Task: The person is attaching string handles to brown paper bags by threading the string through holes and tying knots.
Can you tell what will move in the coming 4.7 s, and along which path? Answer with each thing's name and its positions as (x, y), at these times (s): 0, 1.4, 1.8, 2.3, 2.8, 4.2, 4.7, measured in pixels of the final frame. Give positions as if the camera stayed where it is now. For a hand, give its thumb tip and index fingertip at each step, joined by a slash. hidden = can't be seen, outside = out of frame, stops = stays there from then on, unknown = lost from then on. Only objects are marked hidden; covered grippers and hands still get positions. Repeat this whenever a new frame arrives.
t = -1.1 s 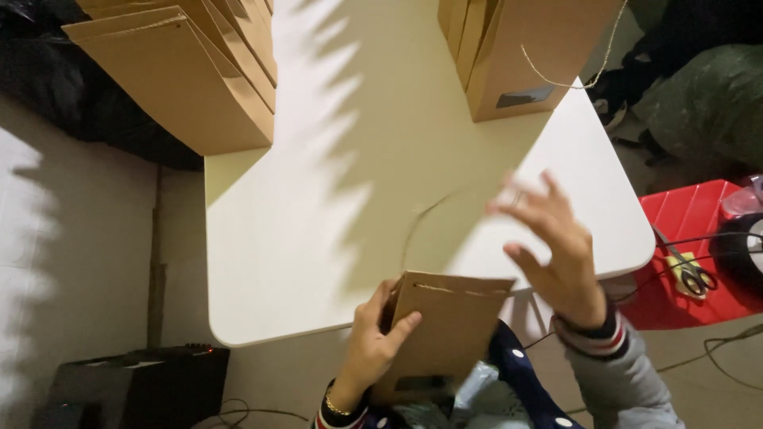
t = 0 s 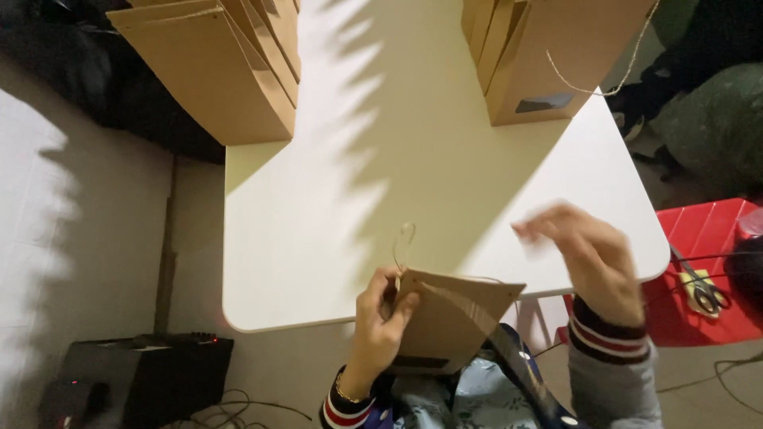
brown paper bag with string handle: (451, 322) (508, 340) (490, 353) (493, 357) (507, 370) (580, 69) (597, 86)
brown paper bag without handle: (211, 77) (211, 77) (211, 77) (211, 77) (211, 77) (214, 83) (301, 175)
left hand: (416, 290)/(411, 284) (488, 335)/(482, 320) (458, 330)/(462, 311) (467, 334)/(467, 316) (479, 349)/(473, 329) (236, 122)/(182, 84) (321, 214)/(287, 186)
right hand: (559, 266)/(534, 270) (560, 216)/(560, 189) (578, 265)/(529, 227) (550, 233)/(538, 225) (592, 195)/(567, 156) (597, 105)/(657, 50) (530, 159)/(533, 142)

